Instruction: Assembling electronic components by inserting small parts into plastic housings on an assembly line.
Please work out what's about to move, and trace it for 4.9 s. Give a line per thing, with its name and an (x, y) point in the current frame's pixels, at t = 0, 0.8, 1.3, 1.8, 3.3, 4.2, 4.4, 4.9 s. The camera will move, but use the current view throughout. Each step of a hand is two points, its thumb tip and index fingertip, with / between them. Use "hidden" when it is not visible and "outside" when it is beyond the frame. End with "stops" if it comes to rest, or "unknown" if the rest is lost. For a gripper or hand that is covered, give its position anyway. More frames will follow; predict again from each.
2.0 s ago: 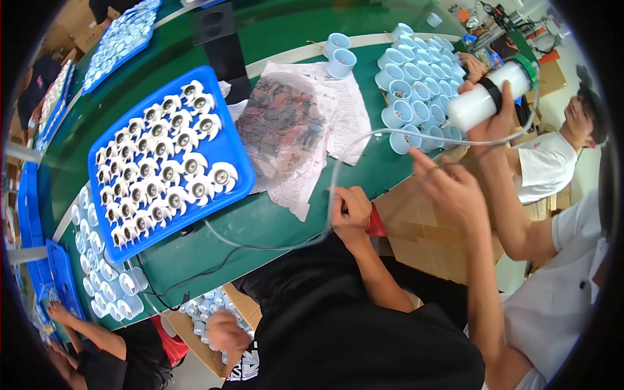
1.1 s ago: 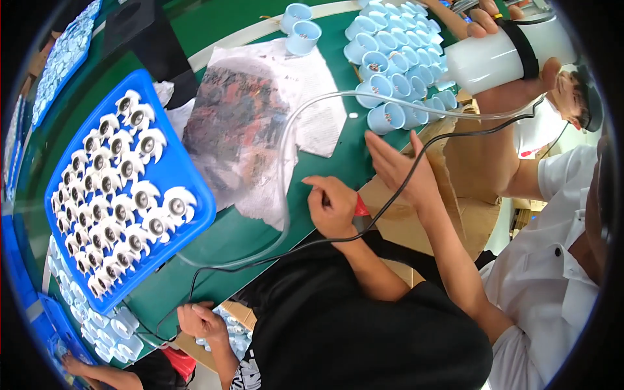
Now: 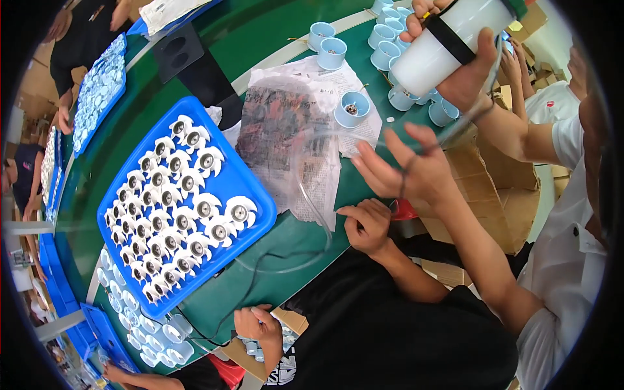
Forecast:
right hand: (355, 211)/(345, 212) (351, 221)/(342, 215) (353, 222)/(344, 216) (356, 221)/(344, 216) (357, 221)/(345, 218) (353, 223)/(345, 219) stops

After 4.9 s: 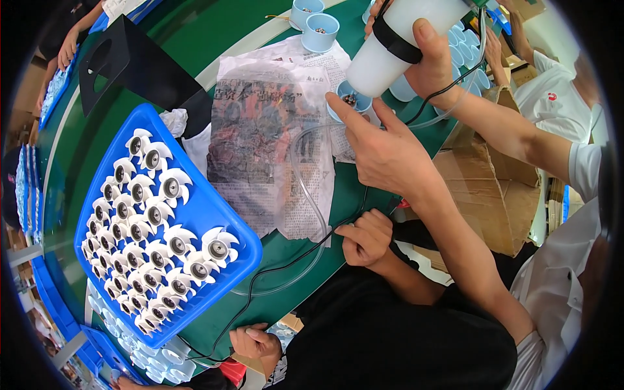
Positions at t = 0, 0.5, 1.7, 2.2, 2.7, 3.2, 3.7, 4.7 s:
light blue plastic fan housing: (349, 100) (349, 100) (349, 100) (349, 100) (295, 96) (269, 101) (253, 296) (264, 273)
white fan impeller: (218, 248) (218, 248) (218, 248) (218, 248) (218, 241) (217, 234) (217, 227) (215, 195)
left hand: (248, 329)/(261, 329) (248, 327)/(261, 328) (246, 323)/(260, 325) (254, 360)/(265, 356) (293, 116)/(294, 67) (250, 213)/(176, 154) (264, 319)/(227, 313) (272, 295)/(225, 292)
right hand: (349, 231)/(341, 228) (350, 231)/(342, 228) (347, 225)/(339, 225) (347, 229)/(336, 228) (339, 222)/(332, 222) (345, 260)/(332, 253) (227, 236)/(216, 224) (225, 205)/(209, 172)

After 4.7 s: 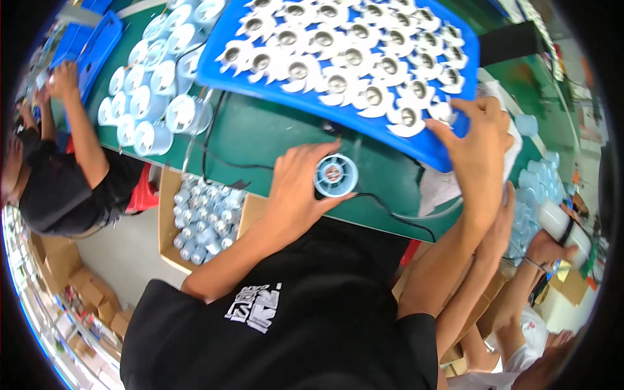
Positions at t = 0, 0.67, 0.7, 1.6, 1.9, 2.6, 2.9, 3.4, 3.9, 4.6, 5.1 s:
light blue plastic fan housing: (335, 175) (332, 179) (333, 178) (343, 178) (338, 175) (104, 47) hidden hidden hidden hidden hidden
light blue plastic fan housing: (484, 142) (484, 142) (484, 142) (484, 142) (484, 142) (484, 142) (485, 141) (438, 213) (400, 195) (375, 191) (390, 197)
white fan impeller: (442, 113) (432, 204) (432, 206) (344, 178) (334, 175) hidden hidden hidden hidden hidden hidden
white fan impeller: (449, 79) (449, 79) (449, 79) (449, 79) (449, 79) (449, 79) (449, 79) (449, 79) (449, 79) (449, 79) (424, 93)
left hand: (345, 195)/(336, 147) (344, 196)/(334, 150) (345, 196)/(336, 150) (341, 194)/(338, 145) (337, 191)/(332, 145) (104, 46)/(97, 37) (122, 50)/(120, 43) (303, 213)/(299, 195) (359, 212)/(379, 162) (373, 201)/(384, 164) (377, 215)/(394, 172)
right hand: (438, 124)/(459, 105) (461, 238)/(411, 172) (462, 238)/(411, 173) (333, 203)/(359, 157) (341, 187)/(348, 177) (510, 183)/(514, 177) (476, 143)/(506, 137) (414, 224)/(487, 211) (397, 210)/(430, 174) (368, 212)/(411, 178) (439, 121)/(434, 100)

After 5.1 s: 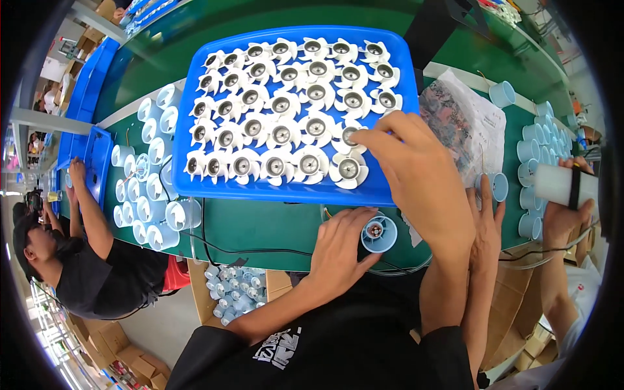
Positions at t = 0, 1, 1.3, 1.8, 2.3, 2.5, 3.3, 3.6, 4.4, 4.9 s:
white fan impeller: (351, 136) (349, 138) (349, 127) (354, 130) (382, 238) (378, 231) (387, 228) (385, 226) hidden hidden
left hand: (373, 252)/(372, 210) (376, 247)/(371, 206) (376, 245)/(373, 204) (377, 245)/(371, 206) (373, 247)/(370, 201) (373, 246)/(371, 203) (387, 242)/(381, 208) (389, 244)/(379, 214) (92, 180)/(86, 172) (123, 176)/(124, 164)
right hand: (387, 150)/(373, 134) (359, 157)/(344, 133) (362, 123)/(365, 114) (349, 139)/(361, 115) (385, 251)/(382, 222) (376, 244)/(377, 218) (404, 228)/(401, 215) (425, 233)/(425, 237) (426, 252)/(435, 265) (480, 200)/(488, 192)

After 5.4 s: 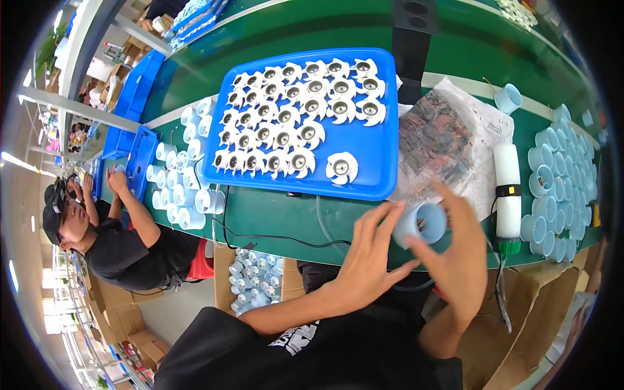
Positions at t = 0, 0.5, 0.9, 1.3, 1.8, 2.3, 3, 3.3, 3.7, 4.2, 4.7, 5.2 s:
light blue plastic fan housing: (422, 224) (382, 232) (373, 232) (381, 233) (382, 233) (382, 230) (383, 230) (381, 228) (312, 219) (181, 114) hidden hidden
white fan impeller: (371, 110) (371, 106) (400, 170) (375, 234) (372, 232) (377, 230) (376, 232) (376, 227) hidden hidden hidden hidden
left hand: (408, 255)/(402, 204) (385, 247)/(379, 212) (374, 246)/(370, 213) (377, 249)/(376, 211) (378, 247)/(377, 210) (377, 246)/(376, 208) (380, 246)/(377, 209) (379, 246)/(374, 211) (326, 238)/(307, 214) (189, 115)/(173, 108) (158, 120)/(159, 114) (496, 221)/(532, 225)
right hand: (415, 240)/(437, 184) (370, 130)/(366, 119) (418, 168)/(421, 165) (389, 231)/(392, 229) (391, 230)/(395, 219) (386, 217)/(393, 217) (377, 236)/(381, 229) (422, 213)/(423, 233) (469, 273)/(446, 291) (453, 276)/(435, 290) (513, 279)/(505, 286) (496, 257)/(524, 243)

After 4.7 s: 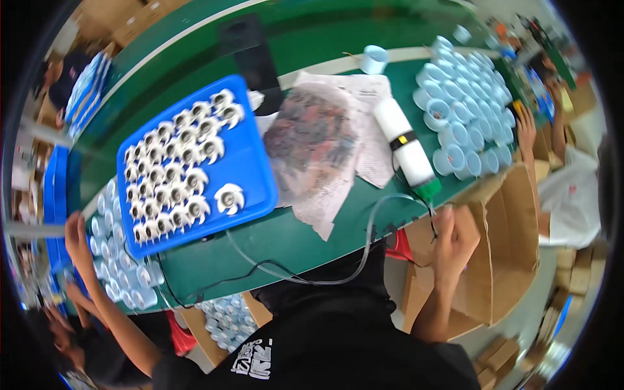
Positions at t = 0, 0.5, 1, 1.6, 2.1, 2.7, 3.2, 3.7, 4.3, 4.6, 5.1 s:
light blue plastic fan housing: (437, 113) (437, 113) (437, 113) (437, 113) (437, 113) (437, 113) (437, 113) (437, 113) (427, 137) (420, 153) (358, 210)
white dispenser bottle with green cap: (407, 147) (401, 145) (397, 158) (399, 124) (417, 170) (424, 229) (442, 227) (451, 207) (474, 224) (474, 216) (447, 185)
left hand: (78, 222)/(77, 216) (397, 173)/(436, 156) (395, 164)/(418, 145) (428, 155)/(406, 108) (428, 204)/(436, 180) (441, 248)/(441, 239) (471, 226)/(470, 226) (436, 312)/(446, 251) (424, 157)/(416, 120) (420, 171)/(412, 138) (358, 227)/(351, 192)
right hand: (445, 212)/(441, 221) (418, 202)/(441, 175) (454, 254)/(452, 242) (446, 252)/(442, 237) (417, 220)/(415, 170) (484, 120)/(492, 120) (434, 257)/(421, 194) (438, 225)/(449, 170) (489, 239)/(477, 195) (498, 229)/(477, 187) (462, 205)/(434, 149)

